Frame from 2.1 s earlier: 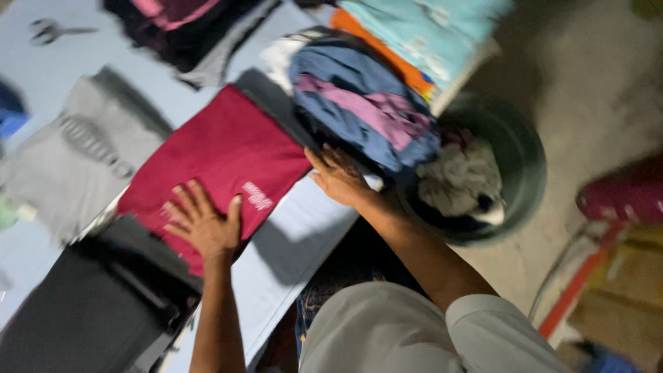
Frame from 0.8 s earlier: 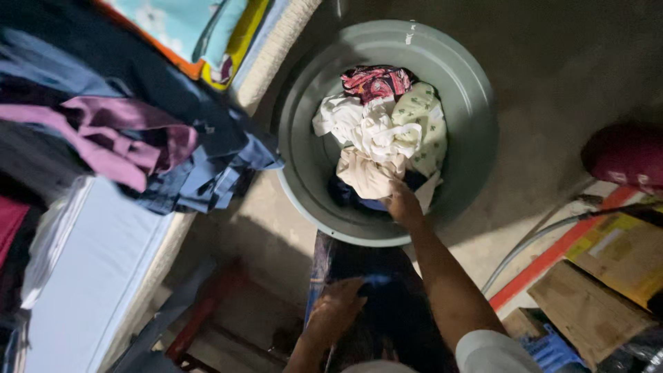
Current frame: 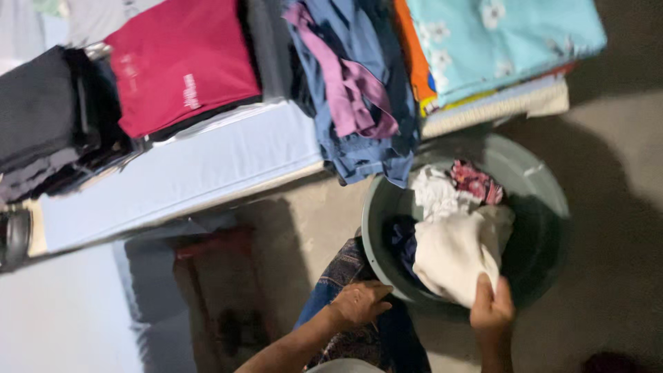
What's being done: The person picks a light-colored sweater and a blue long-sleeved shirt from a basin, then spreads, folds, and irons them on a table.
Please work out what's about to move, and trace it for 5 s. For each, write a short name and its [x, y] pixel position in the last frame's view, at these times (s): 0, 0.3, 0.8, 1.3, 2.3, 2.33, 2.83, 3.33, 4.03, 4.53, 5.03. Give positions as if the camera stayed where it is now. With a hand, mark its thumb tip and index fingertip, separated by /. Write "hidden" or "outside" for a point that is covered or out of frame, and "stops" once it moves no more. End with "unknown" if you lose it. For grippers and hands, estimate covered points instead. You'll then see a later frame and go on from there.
cream knit buttoned sweater: [456, 257] [470, 280] [525, 311] [506, 310] outside outside [217, 330] [69, 346] outside [111, 367] outside
left hand: [388, 307]/[391, 286] [393, 305]/[397, 283] [382, 270]/[386, 252] [447, 270]/[452, 268] outside outside [167, 372]/[160, 350] outside outside unknown
right hand: [482, 278]/[485, 284] [517, 285]/[521, 274] outside/[634, 362] outside/[630, 367] outside outside outside [25, 323]/outside outside [47, 327]/[53, 308] [68, 343]/[75, 322]

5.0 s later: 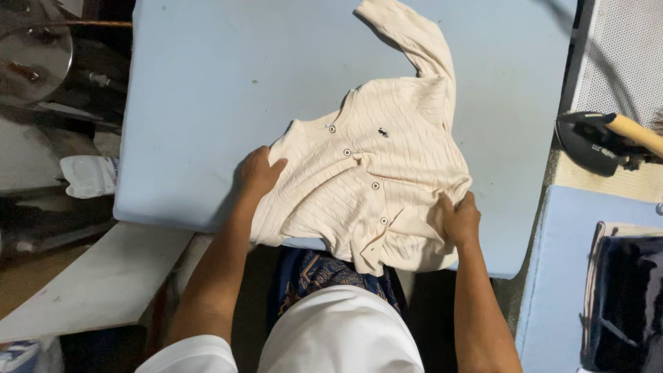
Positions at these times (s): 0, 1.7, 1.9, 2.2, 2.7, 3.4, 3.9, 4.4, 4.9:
cream knit buttoned sweater: [371, 171] [579, 52] [650, 42] [388, 101] [372, 109] [378, 114] [372, 120] [379, 151] [377, 145]
right hand: [444, 197]/[458, 201] outside outside [336, 239]/[342, 214] [484, 159]/[508, 151] [492, 149]/[505, 156] [495, 172]/[502, 181] [500, 136]/[513, 133] [479, 40]/[484, 36]

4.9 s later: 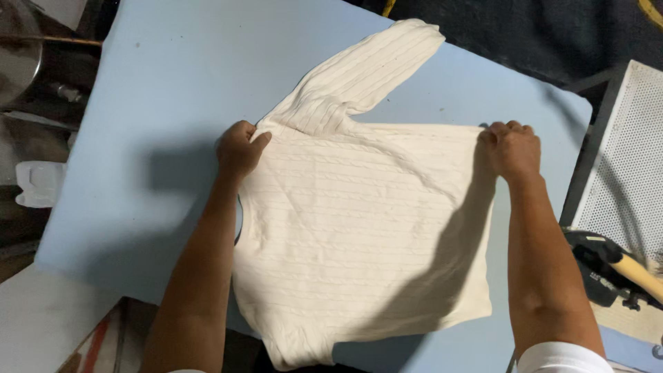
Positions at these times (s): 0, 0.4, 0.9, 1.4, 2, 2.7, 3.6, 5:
cream knit buttoned sweater: [357, 223] [362, 223] [362, 219] [370, 213] [362, 216] [365, 225] [367, 216] [366, 189]
left hand: [271, 135]/[256, 133] [298, 111]/[281, 105] [274, 89]/[267, 99] [273, 108]/[255, 102] [244, 266]/[232, 280] [249, 276]/[233, 277] [305, 364]/[303, 351] [240, 210]/[238, 203]
right hand: [485, 134]/[491, 129] [475, 151]/[478, 139] [495, 129]/[499, 128] [492, 135]/[500, 136] [469, 267]/[487, 245] [494, 309]/[508, 301] [472, 328]/[466, 315] [479, 238]/[490, 222]

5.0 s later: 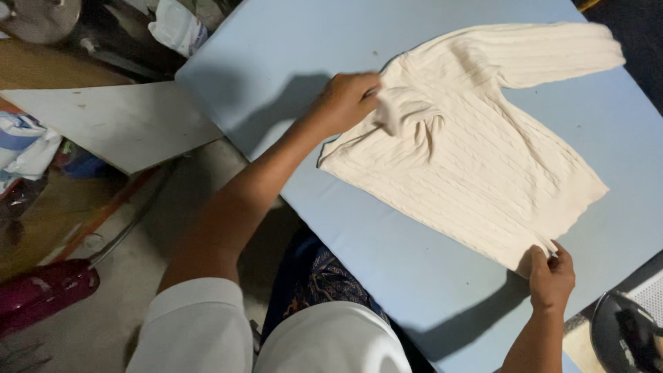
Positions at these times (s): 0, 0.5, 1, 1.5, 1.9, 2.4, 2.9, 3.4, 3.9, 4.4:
left hand: [374, 100]/[373, 94] [330, 159]/[320, 153] [327, 166]/[318, 154] [324, 166]/[314, 158] [326, 165]/[315, 159] [322, 169]/[314, 158] [325, 168]/[318, 158] [330, 159]/[322, 158] [357, 177]/[356, 155] [366, 180]/[364, 144]
right hand: [536, 247]/[551, 241] [535, 257]/[566, 250] [519, 276]/[562, 263] [391, 186]/[406, 158] [501, 225]/[510, 210] [538, 234]/[543, 230] [372, 164]/[372, 138] [355, 144]/[361, 132] [457, 211]/[485, 189] [522, 158]/[537, 145]

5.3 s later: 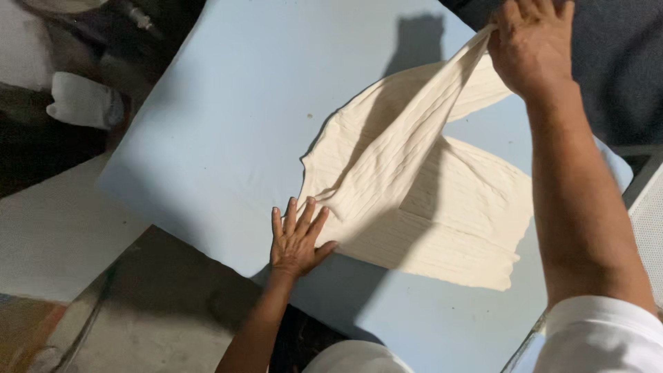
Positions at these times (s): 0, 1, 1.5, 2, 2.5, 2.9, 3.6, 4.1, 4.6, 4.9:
cream knit buttoned sweater: [409, 192] [421, 204] [418, 203] [414, 222] [404, 217] [392, 223] [394, 224] [396, 223] [411, 227] [412, 227]
left hand: [336, 244]/[324, 208] [326, 236]/[318, 206] [378, 108]/[372, 83] [343, 193]/[345, 185] [348, 207]/[349, 190] [344, 212]/[346, 202] [327, 154]/[308, 155] [322, 152]/[305, 147] [353, 232]/[360, 205] [339, 228]/[353, 211]
right hand: [507, 36]/[507, 29] [505, 277]/[520, 260] [534, 192]/[536, 178] [529, 240]/[529, 238] [444, 160]/[433, 137] [452, 231]/[451, 208] [415, 204]/[433, 176] [495, 252]/[519, 238] [416, 365]/[419, 354] outside

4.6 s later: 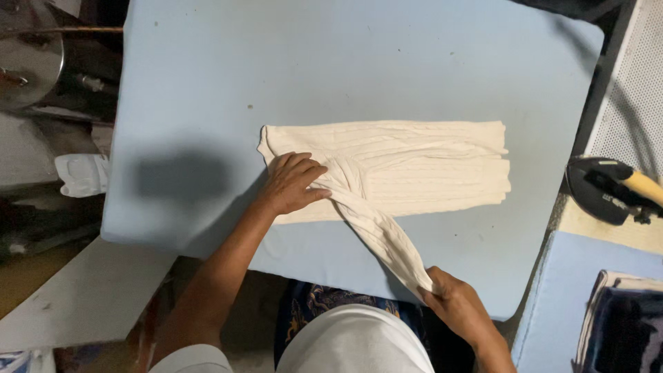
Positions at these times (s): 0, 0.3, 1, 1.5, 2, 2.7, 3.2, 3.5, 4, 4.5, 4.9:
cream knit buttoned sweater: [381, 171] [375, 169] [381, 173] [378, 171] [379, 174] [380, 173] [385, 170] [395, 171] [388, 174] [330, 168] [334, 170]
left hand: [324, 195]/[322, 168] [313, 196]/[319, 175] [315, 168]/[306, 156] [312, 155]/[305, 156] [394, 181]/[385, 146] [415, 173]/[401, 134] [406, 182]/[388, 141] [402, 184]/[385, 141] [345, 188]/[330, 154] [268, 167]/[279, 159] [289, 167]/[285, 161]
right hand: [422, 295]/[423, 284] [403, 351]/[385, 326] [502, 164]/[525, 143] [493, 153]/[514, 143] [480, 163]/[498, 160] [487, 156]/[503, 157] [488, 163]/[506, 159] [504, 167]/[506, 157] [485, 167]/[502, 150] [280, 227]/[277, 200] [332, 191]/[348, 156]

